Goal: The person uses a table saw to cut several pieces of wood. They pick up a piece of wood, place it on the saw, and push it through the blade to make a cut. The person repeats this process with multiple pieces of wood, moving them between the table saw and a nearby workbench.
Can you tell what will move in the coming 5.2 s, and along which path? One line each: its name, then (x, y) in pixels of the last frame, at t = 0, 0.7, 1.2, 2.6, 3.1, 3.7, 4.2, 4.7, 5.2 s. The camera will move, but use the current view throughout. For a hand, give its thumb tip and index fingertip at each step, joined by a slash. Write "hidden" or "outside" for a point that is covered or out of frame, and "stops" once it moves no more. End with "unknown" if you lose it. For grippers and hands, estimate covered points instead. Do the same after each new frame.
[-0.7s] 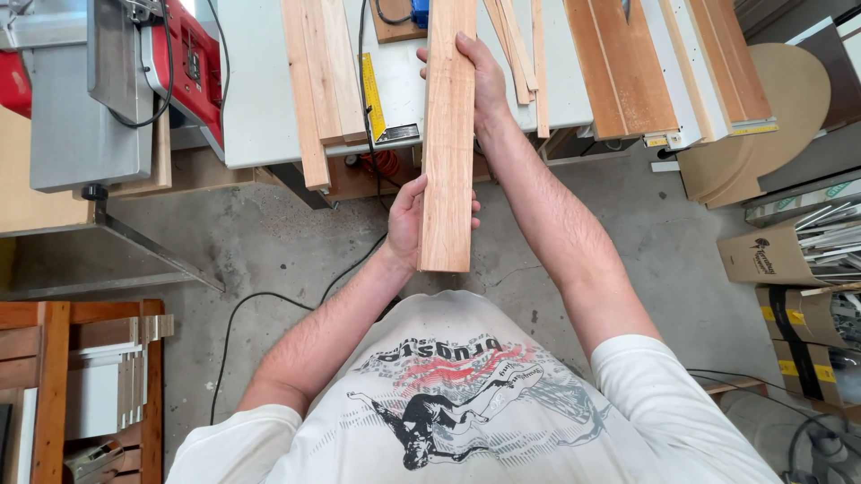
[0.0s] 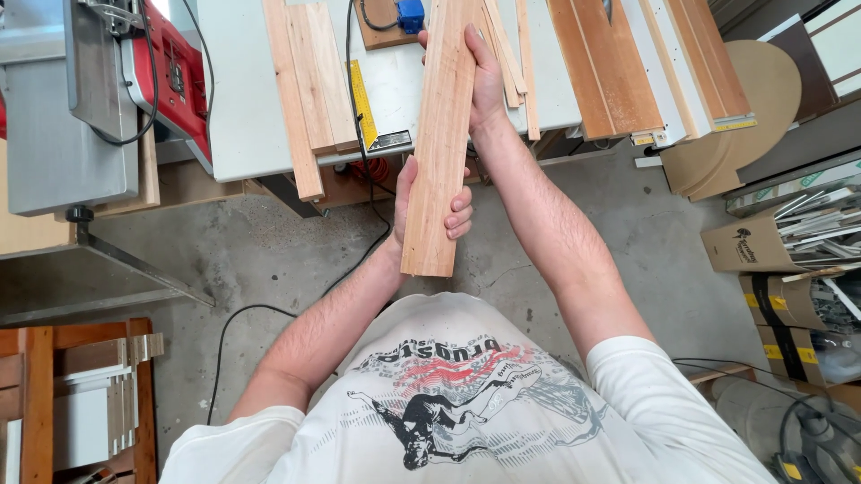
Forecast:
long pale wooden plank: (445, 110) (445, 103) (493, 54) (615, 138) (603, 263) (671, 210) (731, 215) (707, 174) (676, 155)
left hand: (410, 160)/(468, 174) (414, 161)/(469, 166) (427, 167)/(421, 125) (449, 98)/(483, 80) (586, 176)/(601, 175) (610, 182)/(614, 170) (657, 124)/(652, 104) (669, 146)/(654, 141) (662, 117)/(642, 114)
right hand: (468, 27)/(423, 38) (452, 42)/(459, 37) (513, 68)/(512, 44) (617, 173)/(640, 141) (627, 330)/(628, 323) (695, 252)/(690, 266) (761, 254)/(748, 266) (731, 206)/(721, 217) (699, 183)/(691, 197)

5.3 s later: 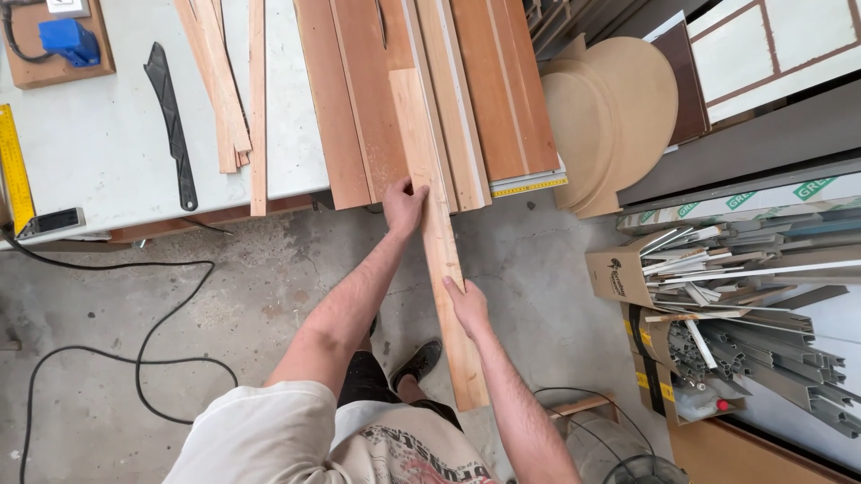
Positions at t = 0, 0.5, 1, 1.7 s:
long pale wooden plank: (437, 234) (435, 225) (436, 224) (436, 216)
left hand: (431, 187)/(415, 177) (432, 175)/(414, 167) (427, 171)/(419, 168) (430, 166)/(408, 149)
right hand: (441, 280)/(448, 286) (442, 318)/(469, 297) (471, 419)/(479, 366) (476, 384)/(464, 333)

